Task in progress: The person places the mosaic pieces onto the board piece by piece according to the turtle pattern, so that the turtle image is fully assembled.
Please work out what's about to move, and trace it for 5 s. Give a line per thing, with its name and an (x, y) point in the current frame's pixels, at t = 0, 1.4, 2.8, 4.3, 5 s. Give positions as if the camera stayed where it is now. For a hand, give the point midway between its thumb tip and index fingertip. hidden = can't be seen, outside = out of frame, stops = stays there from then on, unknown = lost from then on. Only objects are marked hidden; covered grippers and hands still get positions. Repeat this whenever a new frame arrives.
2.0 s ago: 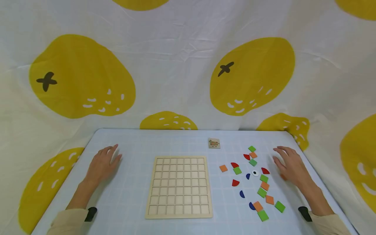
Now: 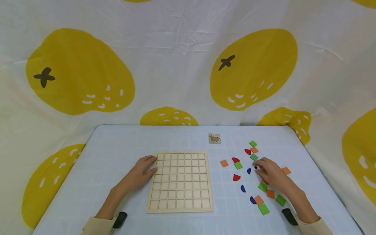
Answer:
white eye tile: (256, 167) (238, 159) (201, 153) (164, 158) (159, 163)
right hand: (254, 171) (240, 158) (200, 152) (163, 158) (158, 162)

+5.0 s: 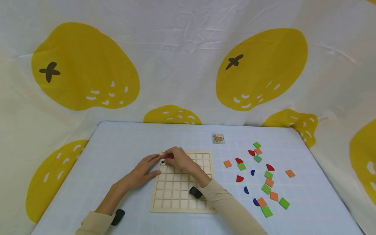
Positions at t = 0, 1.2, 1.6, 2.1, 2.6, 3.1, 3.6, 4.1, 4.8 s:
right hand: (161, 161) (167, 160) (176, 159) (194, 156) (210, 156) (226, 161) (235, 166) stops

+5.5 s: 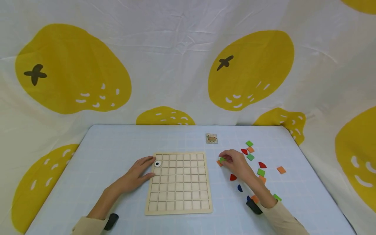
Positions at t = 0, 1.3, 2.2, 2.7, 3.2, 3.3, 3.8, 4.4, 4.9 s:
light green square tile: (222, 159) (182, 158) (162, 166) (158, 169) stops
right hand: (220, 161) (180, 159) (160, 166) (157, 169) (156, 171) (156, 171) (155, 172) (158, 173) (170, 167)

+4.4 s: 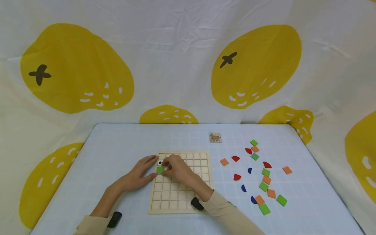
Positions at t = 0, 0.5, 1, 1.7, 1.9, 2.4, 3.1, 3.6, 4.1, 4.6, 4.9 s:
red quarter-circle tile: (236, 159) (236, 159) (236, 159) (236, 159) (236, 159) (236, 158) (236, 157) (225, 152) (213, 151) (201, 150) (194, 150)
right hand: (160, 172) (172, 166) (188, 161) (214, 155) (221, 156) (232, 160) (234, 160) (223, 155) (212, 152) (200, 152) (193, 151)

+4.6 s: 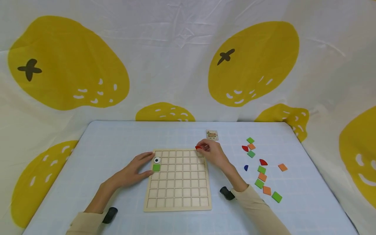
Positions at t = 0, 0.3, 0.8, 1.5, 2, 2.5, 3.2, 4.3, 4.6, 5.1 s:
red quarter-circle tile: (198, 148) (191, 148) (180, 149) (166, 156) (164, 160) stops
right hand: (196, 150) (189, 149) (177, 151) (163, 156) (161, 158) (161, 160) (171, 158) (205, 154) (218, 153) (237, 152)

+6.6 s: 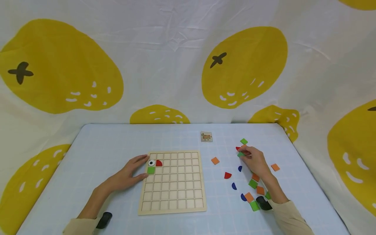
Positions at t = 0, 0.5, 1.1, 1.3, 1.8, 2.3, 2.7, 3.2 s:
darker green square tile: (240, 154) (230, 154) (214, 153) (209, 154) (194, 154) (180, 157) (170, 162) (160, 167)
right hand: (241, 155) (231, 154) (215, 153) (209, 154) (194, 155) (179, 158) (169, 163) (160, 167)

